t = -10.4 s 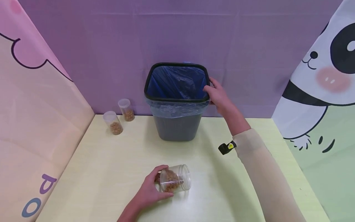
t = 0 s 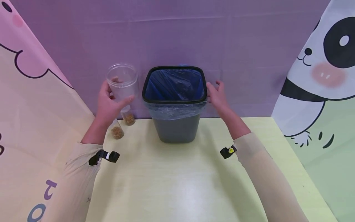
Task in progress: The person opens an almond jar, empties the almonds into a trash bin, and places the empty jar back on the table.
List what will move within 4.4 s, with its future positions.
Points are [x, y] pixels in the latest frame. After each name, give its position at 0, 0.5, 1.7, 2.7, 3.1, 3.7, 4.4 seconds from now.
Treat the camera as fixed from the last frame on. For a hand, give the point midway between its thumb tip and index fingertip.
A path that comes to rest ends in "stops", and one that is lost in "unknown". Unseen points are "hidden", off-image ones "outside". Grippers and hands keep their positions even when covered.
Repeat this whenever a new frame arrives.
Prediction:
wide clear plastic jar: [123, 85] [119, 94] [132, 116] [139, 124] [142, 126] stops
left hand: [122, 88] [123, 97] [131, 120] [137, 128] [138, 128] [138, 131] [133, 139]
right hand: [207, 83] [219, 100] [204, 159] [197, 164] [196, 167] [181, 179] [173, 172]

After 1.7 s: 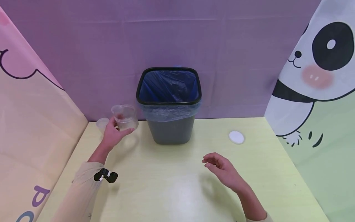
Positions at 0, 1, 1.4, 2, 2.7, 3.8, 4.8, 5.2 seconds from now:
wide clear plastic jar: [125, 118] [134, 126] [136, 128] stops
left hand: [125, 121] [131, 130] [132, 130] [132, 133] [126, 141] [100, 134] [107, 135] [107, 133]
right hand: [199, 160] [193, 165] [191, 168] [177, 181] [168, 173] [151, 174] [162, 172] [166, 171]

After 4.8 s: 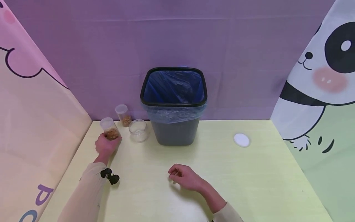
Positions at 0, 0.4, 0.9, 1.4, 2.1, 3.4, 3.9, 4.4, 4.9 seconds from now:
slim clear almond jar: [110, 129] [110, 129] [106, 128] [100, 133] [109, 144] [143, 152] [156, 157] [165, 160] [171, 165]
small translucent jar lid: [107, 122] [107, 122] [102, 122] [94, 127] [103, 138] [147, 146] [164, 152] [175, 158] [182, 162]
left hand: [111, 135] [111, 133] [107, 132] [103, 136] [112, 146] [139, 154] [151, 158] [157, 161] [162, 164]
right hand: [165, 174] [169, 173] [176, 170] [192, 166] [200, 159] [195, 156] [191, 157] [187, 160] [180, 164]

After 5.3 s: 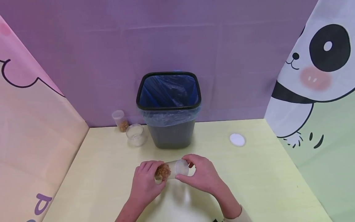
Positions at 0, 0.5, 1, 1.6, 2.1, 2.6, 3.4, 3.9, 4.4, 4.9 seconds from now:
right hand: [174, 167] [177, 165] [180, 165] [179, 167] [180, 169] [179, 173] [181, 164] [180, 169] stops

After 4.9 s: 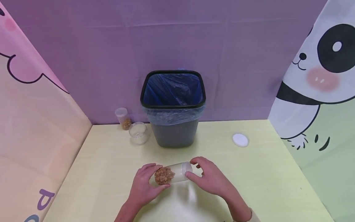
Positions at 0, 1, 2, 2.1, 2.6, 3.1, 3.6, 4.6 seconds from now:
right hand: [182, 167] [183, 171] [187, 173] stops

